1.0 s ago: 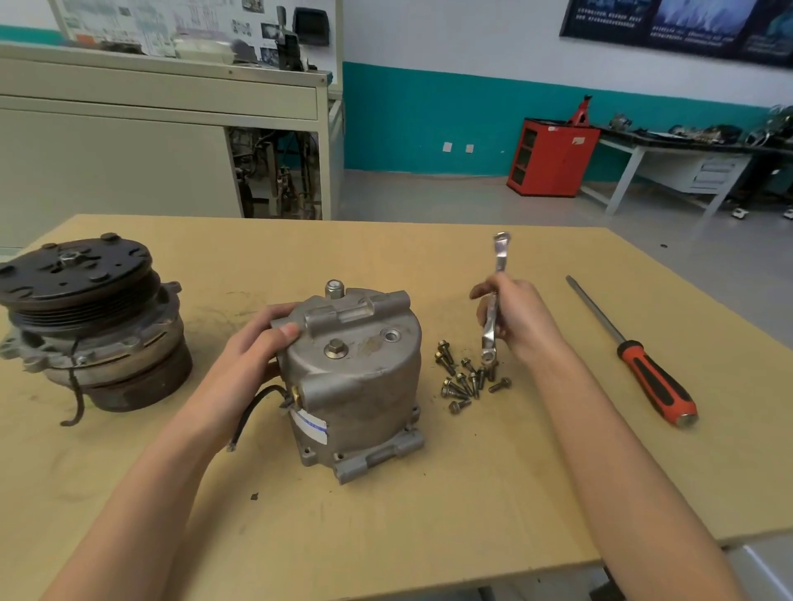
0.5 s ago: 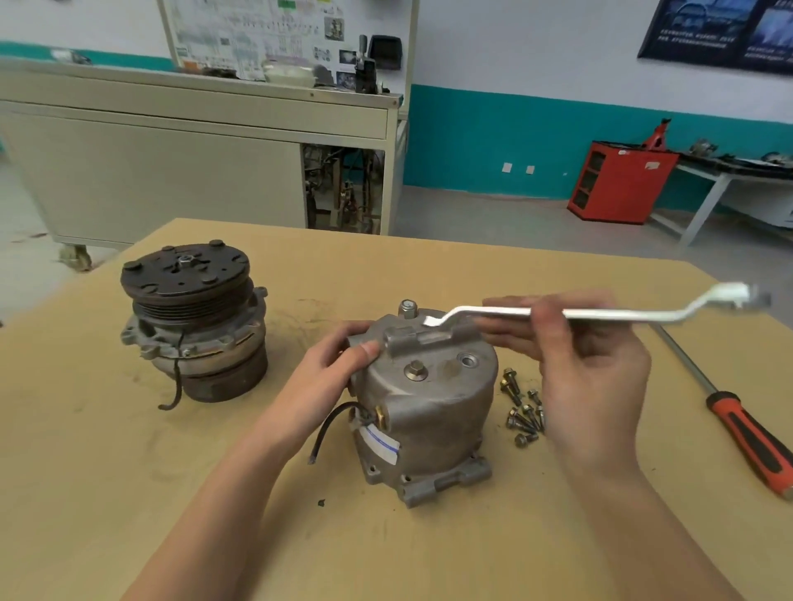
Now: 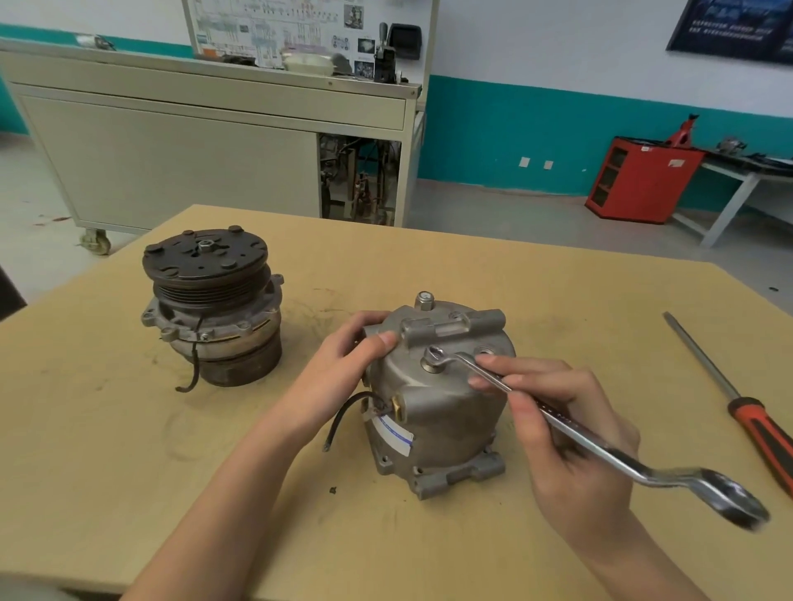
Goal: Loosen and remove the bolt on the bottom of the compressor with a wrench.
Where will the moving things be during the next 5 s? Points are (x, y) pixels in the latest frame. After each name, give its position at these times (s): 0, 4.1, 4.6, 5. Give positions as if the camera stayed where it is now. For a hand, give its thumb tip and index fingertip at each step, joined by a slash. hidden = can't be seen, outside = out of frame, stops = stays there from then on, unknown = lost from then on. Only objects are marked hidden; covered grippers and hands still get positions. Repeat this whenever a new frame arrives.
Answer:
silver offset ring wrench: (564, 424) hidden (507, 312) (581, 293)
hex bolt with brass washer: (432, 362) hidden (480, 376) (480, 378)

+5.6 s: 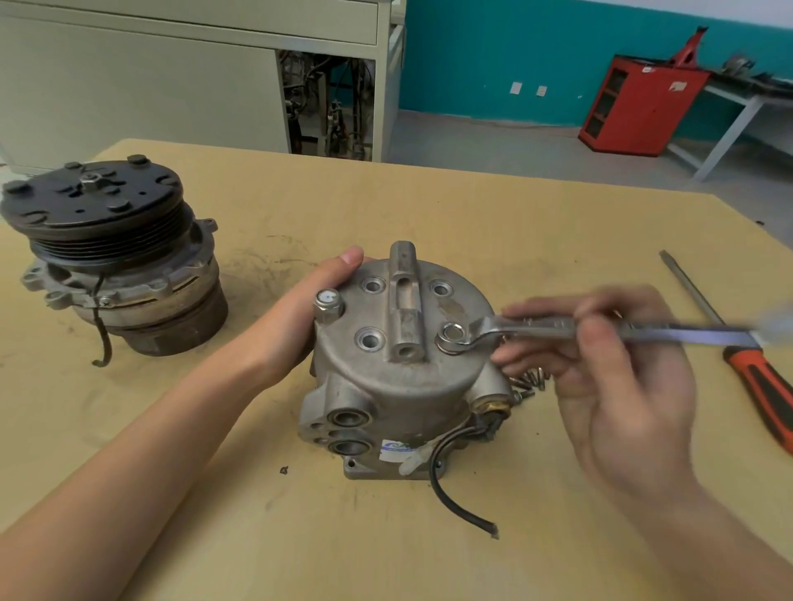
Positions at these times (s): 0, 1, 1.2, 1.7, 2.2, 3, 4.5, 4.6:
silver offset ring wrench: (607, 331) (619, 282) (636, 326) (611, 406) (605, 338) (521, 183) (419, 226) (417, 226)
left hand: (362, 251)/(409, 288) (365, 256)/(407, 297) (376, 255)/(407, 294) (366, 258)/(409, 297) (379, 256)/(405, 296) (368, 256)/(405, 296) stops
right hand: (572, 305)/(573, 305) (603, 249)/(587, 245) (626, 286)/(589, 300) (575, 353)/(570, 364) (572, 293)/(567, 312) (527, 162)/(507, 165) (408, 220)/(375, 205) (406, 216)/(373, 199)

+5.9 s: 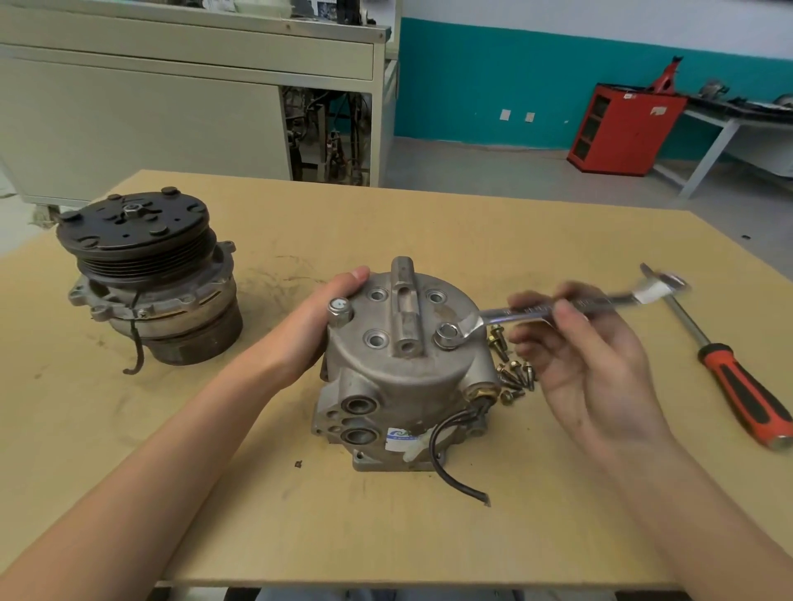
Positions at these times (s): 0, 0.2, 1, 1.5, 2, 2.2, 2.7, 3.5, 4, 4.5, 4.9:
silver offset ring wrench: (558, 309) (457, 262) (553, 240) (623, 267) (578, 432) (578, 415) (411, 249) (453, 249) (361, 257) (511, 208) (588, 260)
left hand: (369, 269)/(401, 304) (377, 269)/(403, 302) (371, 271)/(404, 305) (369, 270)/(399, 304) (369, 272)/(403, 304) (371, 270)/(402, 307) (371, 270)/(403, 297) (369, 269)/(403, 297) (375, 274)/(413, 284) (369, 269)/(402, 301) (369, 273)/(402, 304)
right hand: (550, 300)/(554, 291) (451, 250)/(426, 234) (549, 244)/(531, 230) (631, 230)/(604, 250) (524, 380)/(515, 376) (546, 375)/(540, 382) (393, 230)/(363, 230) (445, 221)/(417, 226) (338, 239)/(320, 267) (513, 171)/(497, 181) (595, 240)/(595, 241)

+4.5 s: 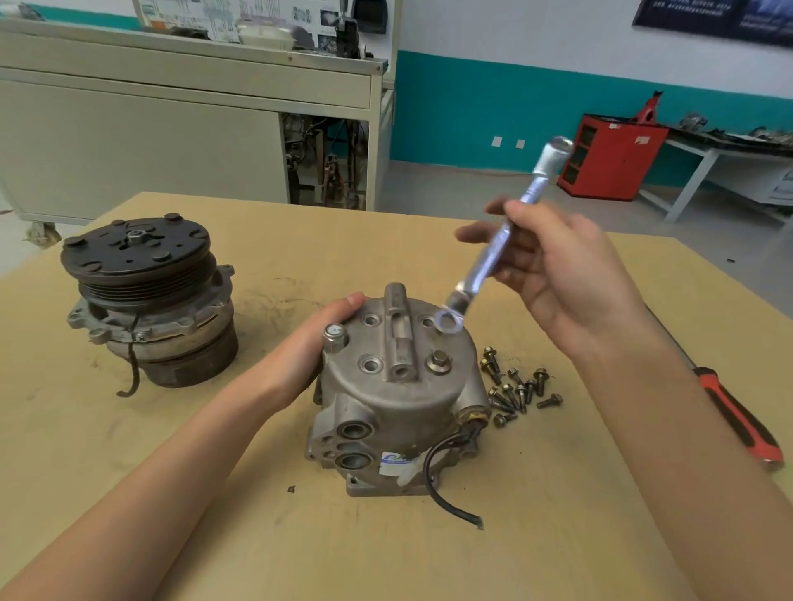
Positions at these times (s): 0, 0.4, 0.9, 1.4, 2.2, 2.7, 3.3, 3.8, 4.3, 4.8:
silver offset ring wrench: (501, 240) (573, 291) (609, 358) (590, 360) (598, 341) hidden hidden (459, 291) (400, 276) (460, 246)
left hand: (365, 295)/(396, 327) (365, 299)/(397, 329) (366, 296)/(379, 340) (365, 297)/(387, 336) (372, 295)/(396, 331) unknown
right hand: (502, 205)/(487, 215) (578, 272)/(579, 273) (610, 332)/(612, 307) (600, 329)/(575, 328) (603, 322)/(586, 331) unknown

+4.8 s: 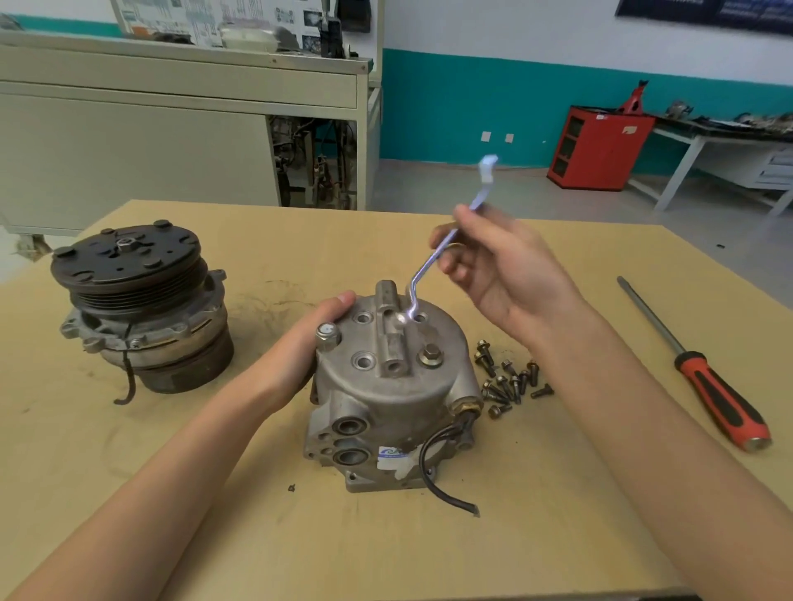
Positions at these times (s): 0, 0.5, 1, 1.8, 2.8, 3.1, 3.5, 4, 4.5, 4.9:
silver offset ring wrench: (447, 240) (583, 390) (445, 282) (521, 236) (480, 285) (398, 263) (570, 294) (561, 435) (559, 448) (549, 336)
right hand: (453, 210)/(448, 216) (559, 371)/(552, 367) (438, 260)/(424, 255) (508, 227)/(491, 236) (485, 269)/(471, 265) (387, 244)/(362, 249) (526, 275)/(497, 285) (548, 410)/(508, 385) (542, 417)/(506, 401) (550, 331)/(541, 334)

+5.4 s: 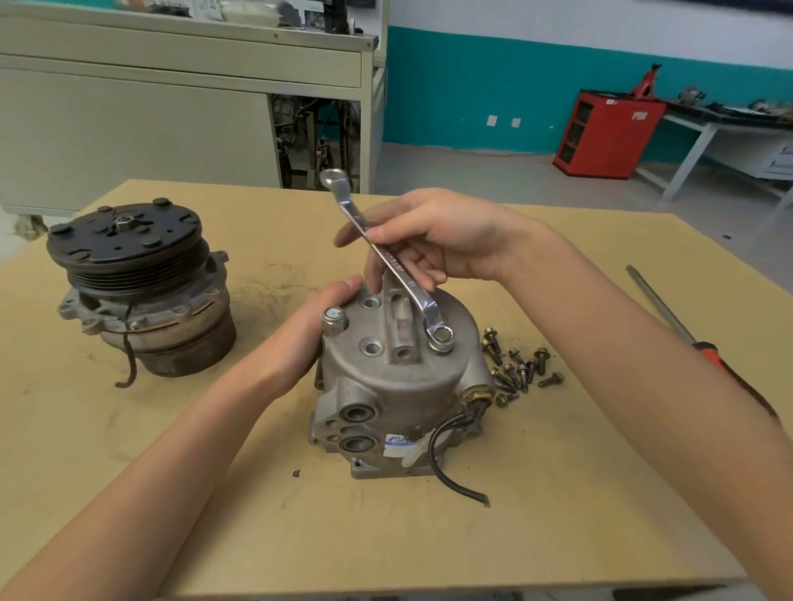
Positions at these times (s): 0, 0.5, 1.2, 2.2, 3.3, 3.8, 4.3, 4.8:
silver offset ring wrench: (387, 257) (426, 206) (589, 425) (374, 259) (580, 421) (446, 257) (357, 262) (486, 225)
left hand: (364, 280)/(399, 301) (365, 282)/(391, 310) (363, 282)/(385, 309) (361, 281)/(398, 292) (362, 280)/(388, 311) (363, 283)/(384, 310) (364, 277)/(398, 289) (363, 283)/(379, 308)
right hand: (367, 237)/(342, 246) (414, 178)/(397, 184) (540, 381)/(533, 377) (356, 250)/(335, 263) (528, 385)/(523, 382) (442, 251)/(421, 238) (339, 253)/(322, 272) (484, 200)/(493, 205)

